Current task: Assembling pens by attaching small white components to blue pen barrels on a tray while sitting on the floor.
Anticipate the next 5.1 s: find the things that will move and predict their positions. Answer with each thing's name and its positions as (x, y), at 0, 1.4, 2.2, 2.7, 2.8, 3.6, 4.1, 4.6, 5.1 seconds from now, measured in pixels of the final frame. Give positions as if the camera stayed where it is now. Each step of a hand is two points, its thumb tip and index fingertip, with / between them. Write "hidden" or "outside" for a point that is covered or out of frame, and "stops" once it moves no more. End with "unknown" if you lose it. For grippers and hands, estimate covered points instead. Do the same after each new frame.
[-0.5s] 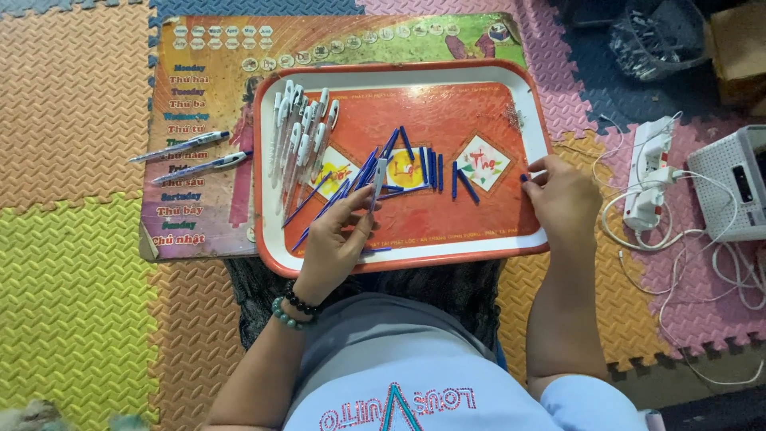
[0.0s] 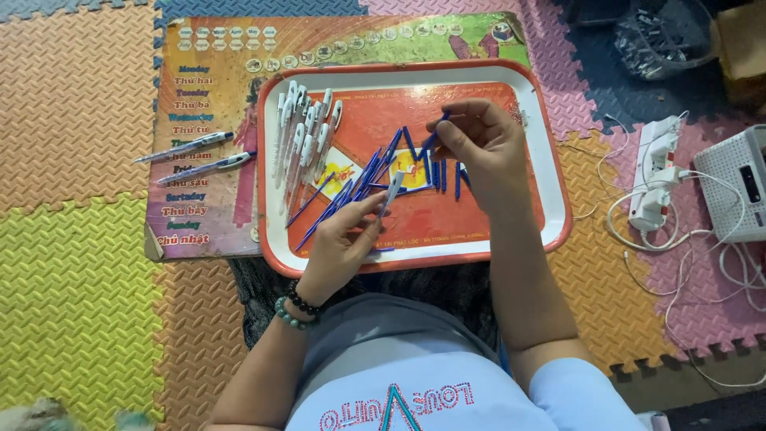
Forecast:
short blue pen insert: (436, 133) (416, 152) (422, 157) (417, 152) (417, 154) (409, 163) (415, 159) (410, 162) hidden
right hand: (441, 123)/(443, 108) (422, 146)/(421, 130) (424, 144)/(434, 133) (426, 144)/(423, 134) (423, 144)/(419, 134) (411, 164)/(410, 160) (411, 161)/(415, 166) (410, 164)/(407, 164) (412, 164)/(415, 168)

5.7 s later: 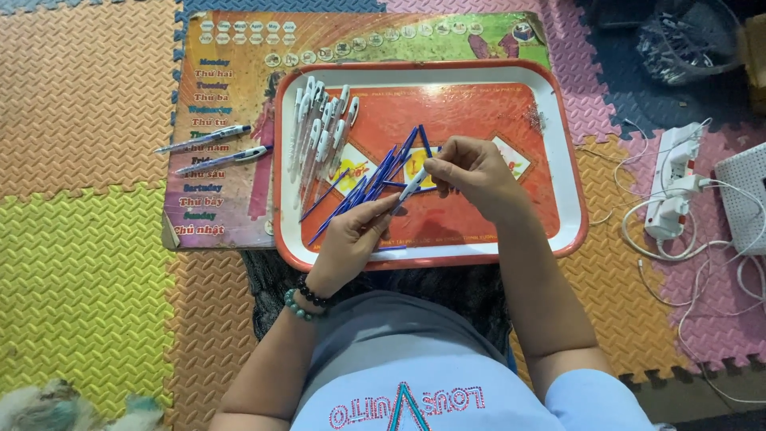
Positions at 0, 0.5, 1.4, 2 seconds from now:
right hand: (425, 163)/(431, 172) (426, 163)/(433, 172) (425, 166)/(436, 174) (437, 160)/(442, 159)

